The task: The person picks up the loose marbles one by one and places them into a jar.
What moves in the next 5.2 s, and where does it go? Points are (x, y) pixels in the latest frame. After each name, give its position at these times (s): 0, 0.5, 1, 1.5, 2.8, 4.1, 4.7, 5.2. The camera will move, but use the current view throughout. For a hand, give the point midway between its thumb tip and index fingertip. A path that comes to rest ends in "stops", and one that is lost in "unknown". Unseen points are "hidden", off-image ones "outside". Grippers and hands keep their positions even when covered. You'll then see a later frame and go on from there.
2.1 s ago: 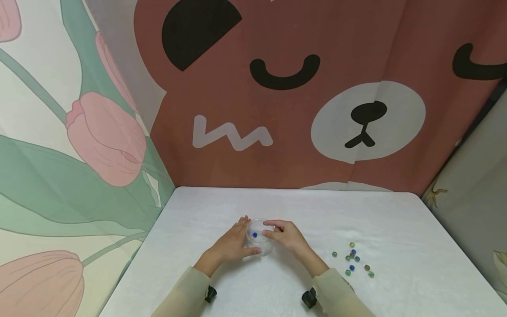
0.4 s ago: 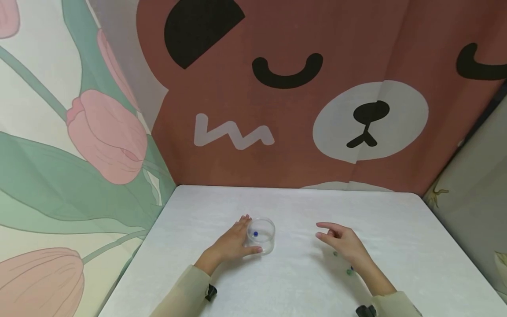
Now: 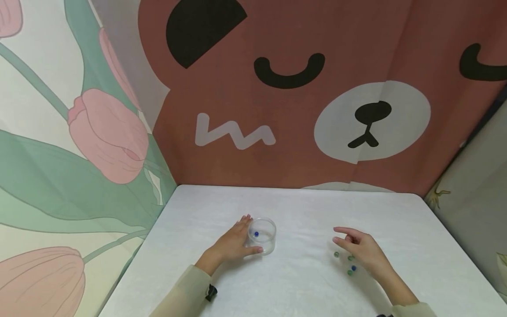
green glass marble: (373, 275) (373, 275) (373, 275) (373, 275) hidden (359, 252) (349, 248) (337, 243)
right hand: (337, 233) (352, 237) (365, 247) (368, 259) (373, 272) (360, 254) (349, 249) (337, 244)

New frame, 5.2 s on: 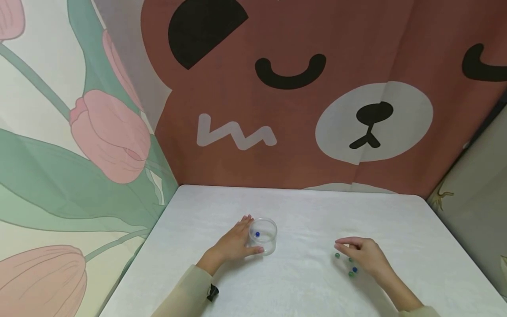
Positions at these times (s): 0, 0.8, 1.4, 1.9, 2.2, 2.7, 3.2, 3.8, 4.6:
green glass marble: (337, 244) (318, 236) (305, 234) (295, 231) (287, 230) (274, 226) (268, 225) (266, 223) hidden
right hand: (338, 245) (319, 238) (307, 235) (296, 232) (288, 231) (274, 227) (268, 227) stops

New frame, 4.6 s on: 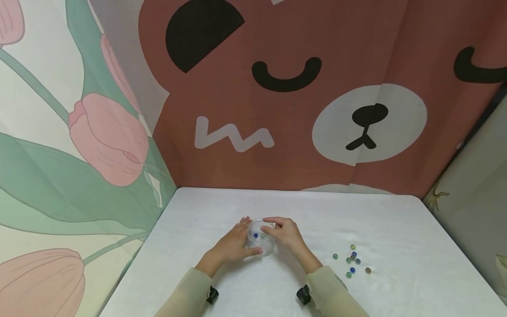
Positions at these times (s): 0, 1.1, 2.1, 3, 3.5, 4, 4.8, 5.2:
right hand: (264, 225) (280, 225) (303, 228) (330, 236) (347, 244) (355, 250) (365, 261) (364, 265)

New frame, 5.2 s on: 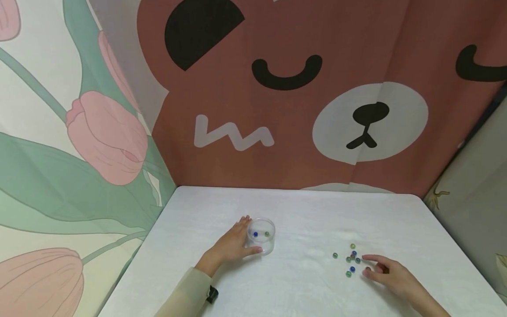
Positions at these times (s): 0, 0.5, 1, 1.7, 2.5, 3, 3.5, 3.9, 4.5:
brown glass marble: (368, 269) (368, 269) (368, 269) (367, 263) (353, 250) (338, 246) (328, 242) (322, 240) (314, 237)
right hand: (364, 264) (364, 269) (366, 271) (366, 263) (353, 251) (338, 248) (328, 244) (322, 241) (315, 238)

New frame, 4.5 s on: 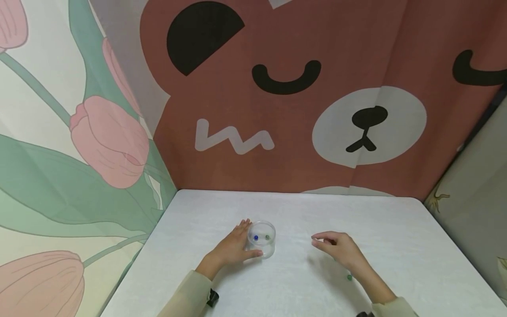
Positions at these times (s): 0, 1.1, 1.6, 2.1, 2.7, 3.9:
brown glass marble: (314, 240) (302, 235) (295, 234) (290, 233) (282, 230) (267, 228)
right hand: (315, 241) (302, 236) (296, 235) (291, 233) (282, 230) (267, 229)

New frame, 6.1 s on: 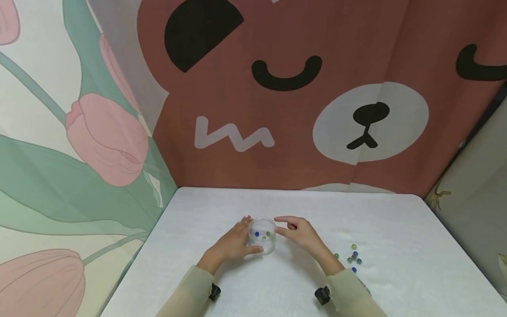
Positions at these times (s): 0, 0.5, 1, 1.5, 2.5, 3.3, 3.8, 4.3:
right hand: (276, 226) (292, 228) (309, 230) (326, 232) (352, 241) (363, 257) (361, 260) (360, 261)

